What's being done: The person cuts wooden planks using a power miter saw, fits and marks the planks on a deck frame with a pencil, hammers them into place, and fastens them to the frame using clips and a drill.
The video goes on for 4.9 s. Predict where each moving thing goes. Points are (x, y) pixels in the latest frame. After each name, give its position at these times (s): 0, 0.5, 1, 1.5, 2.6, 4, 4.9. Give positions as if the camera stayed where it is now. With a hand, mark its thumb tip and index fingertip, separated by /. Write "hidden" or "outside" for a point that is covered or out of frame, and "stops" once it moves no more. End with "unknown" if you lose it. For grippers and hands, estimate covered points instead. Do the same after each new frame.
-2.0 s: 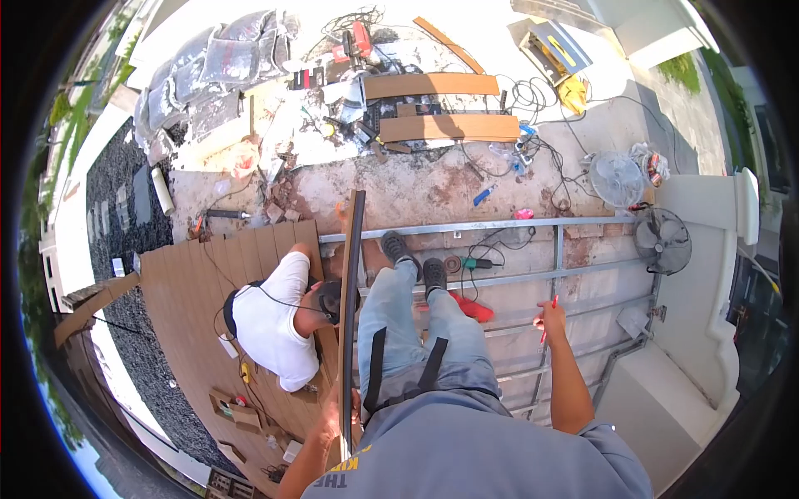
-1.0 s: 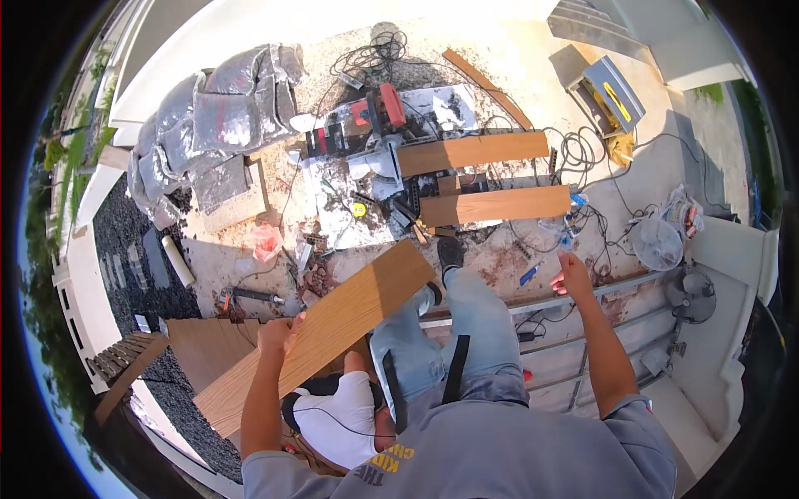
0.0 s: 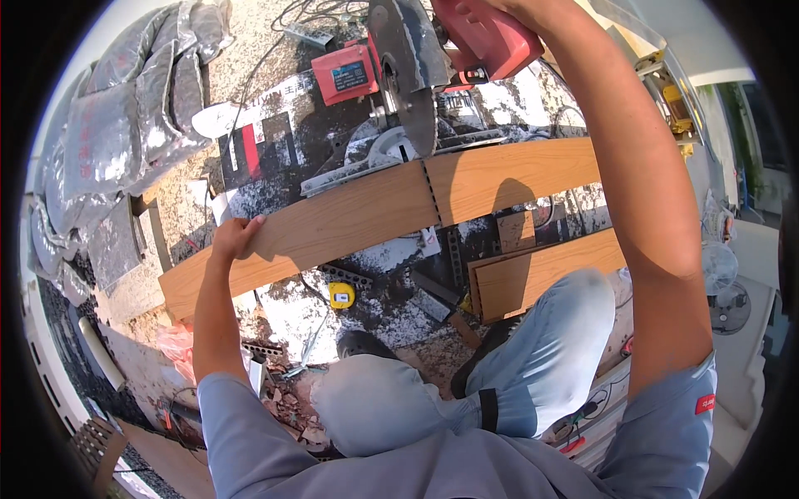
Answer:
red pencil: hidden hidden hidden (555, 166) (549, 196) (547, 201) (545, 213)
red miter saw: (418, 50) (415, 55) (424, 82) (434, 152) (437, 164) stops
left hand: (261, 216)/(248, 233) (327, 204)/(298, 199) (325, 203)/(298, 200) (331, 201)/(302, 201) stops
right hand: outside outside outside (533, 126)/(524, 98) (532, 160)/(528, 126) (532, 168)/(529, 134) (532, 184)/(533, 150)

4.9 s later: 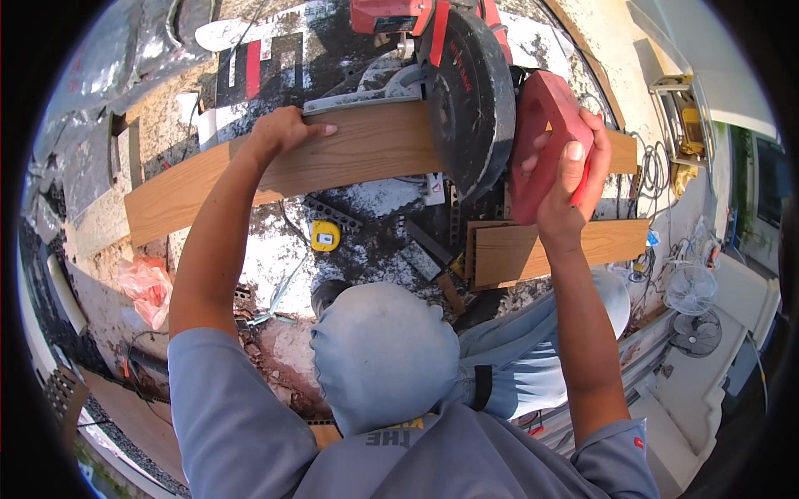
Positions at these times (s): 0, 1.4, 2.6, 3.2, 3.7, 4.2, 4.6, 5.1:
red pencil: (583, 177) (579, 180) (555, 197) (606, 113) (610, 38) (584, 157) (560, 192) (552, 198)
red miter saw: (474, 105) (474, 109) (466, 121) (490, 83) (522, 61) (479, 105) (466, 117) (465, 118)
right hand: (579, 143)/(578, 112) (567, 151)/(576, 120) (539, 195)/(554, 162) (597, 74)/(587, 47) outside (577, 120)/(576, 89) (545, 177)/(563, 143) (535, 197)/(556, 159)

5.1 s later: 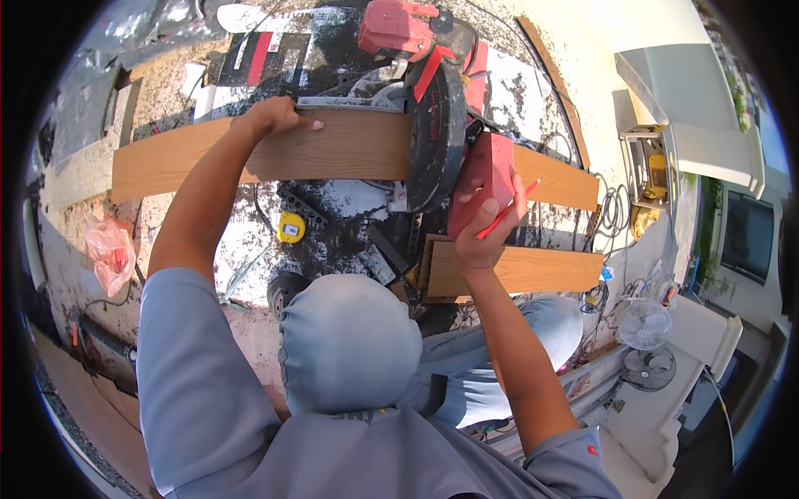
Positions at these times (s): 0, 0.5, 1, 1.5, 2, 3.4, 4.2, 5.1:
short brown decking plank: (260, 148) (230, 176) (163, 342) hidden outside (588, 485) outside outside
red pencil: (508, 208) outside (618, 107) hidden hidden hidden hidden hidden
red miter saw: (439, 130) (483, 25) (456, 23) (456, 23) (456, 23) (456, 23) hidden hidden
left hand: (320, 128)/(287, 118) (286, 152)/(254, 150) (155, 286)/(142, 227) unknown
right hand: (493, 204)/(516, 175) outside (607, 94)/(596, 92) (658, 377)/(658, 371) (672, 320)/(666, 315) outside outside outside

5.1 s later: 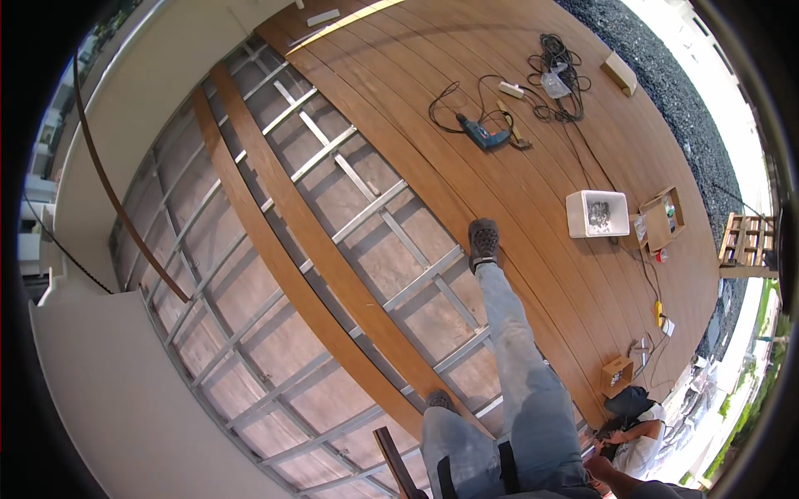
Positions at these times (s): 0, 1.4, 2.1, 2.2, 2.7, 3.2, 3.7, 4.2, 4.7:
short brown decking plank: (399, 472) (300, 31) (261, 28) (258, 32) (264, 55) stops
red pencil: hidden (317, 11) (275, 9) (270, 10) (277, 35) (270, 38) stops
left hand: (396, 453)/(415, 458) (276, 35)/(288, 52) (249, 41)/(259, 48) (247, 47)/(257, 54) (255, 67)/(263, 74) stops
right hand: (561, 389)/(558, 387) (296, 15)/(308, 24) (267, 12)/(274, 14) (263, 15)/(269, 16) (279, 38)/(275, 39) (270, 42)/(266, 41) stops

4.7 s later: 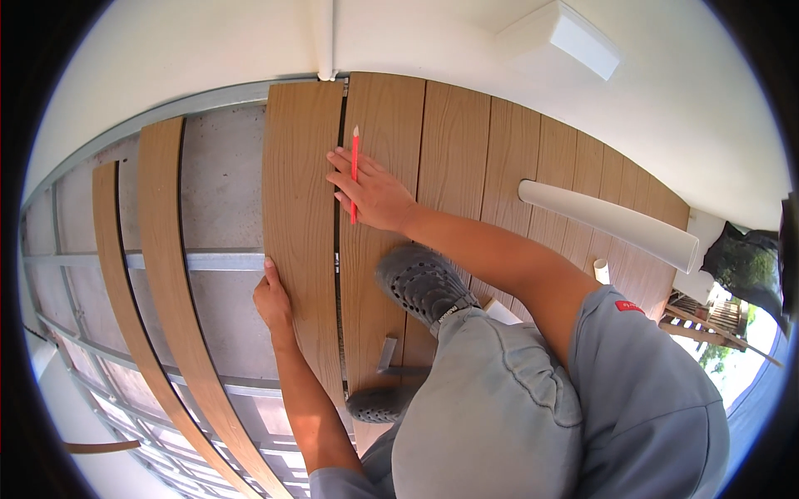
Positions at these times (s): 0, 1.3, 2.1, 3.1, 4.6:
short brown decking plank: (301, 231) (311, 224) (312, 274) (307, 255) (309, 354)
red pencil: (355, 175) (364, 173) (497, 169) (513, 272) hidden
left hand: (267, 258)/(279, 276) (276, 256)/(287, 276) (281, 377)/(272, 382) (299, 366)/(292, 365) (417, 414)/(410, 426)
right hand: (340, 194)/(334, 176) (346, 191)/(344, 177) (489, 186)/(483, 171) (498, 308)/(505, 283) (350, 244)/(335, 212)

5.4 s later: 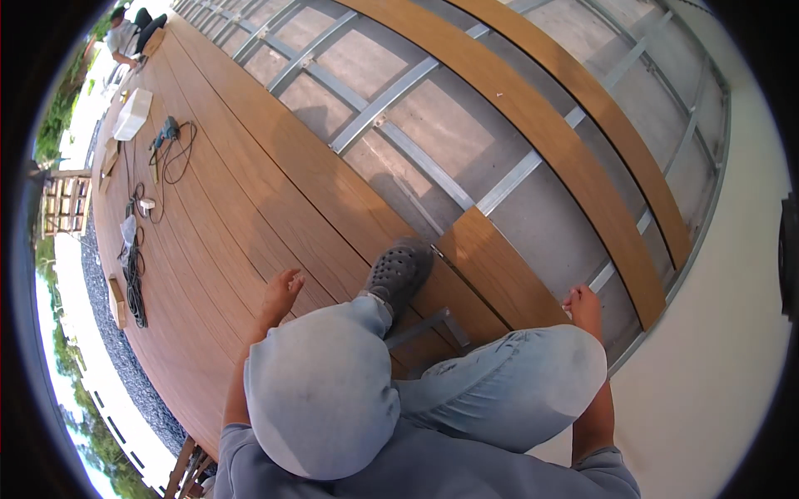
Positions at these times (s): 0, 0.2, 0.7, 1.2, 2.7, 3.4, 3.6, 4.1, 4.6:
short brown decking plank: (514, 284) (514, 284) (514, 284) (514, 284) (514, 284) (514, 284) (514, 284) (544, 323) (538, 324)
claw hammer with wooden handle: (156, 161) (156, 161) (156, 161) (156, 161) (111, 170) (595, 153) (645, 314) (624, 342) (626, 330)
left hand: (302, 280)/(297, 273) (291, 334)/(285, 329) (244, 265)/(239, 262) (201, 227)/(190, 229) (206, 221)/(195, 219) (221, 179)/(216, 176) (305, 143)/(311, 136) (514, 286)/(529, 264) (507, 310)/(523, 278)
right hand: (573, 289)/(571, 292) (579, 281)/(581, 281) (632, 238)/(637, 236) (309, 94)/(324, 82) (125, 179)/(128, 177) (590, 174)/(605, 160) (632, 303)/(637, 298) (616, 337)/(615, 333) (611, 328)/(612, 320)

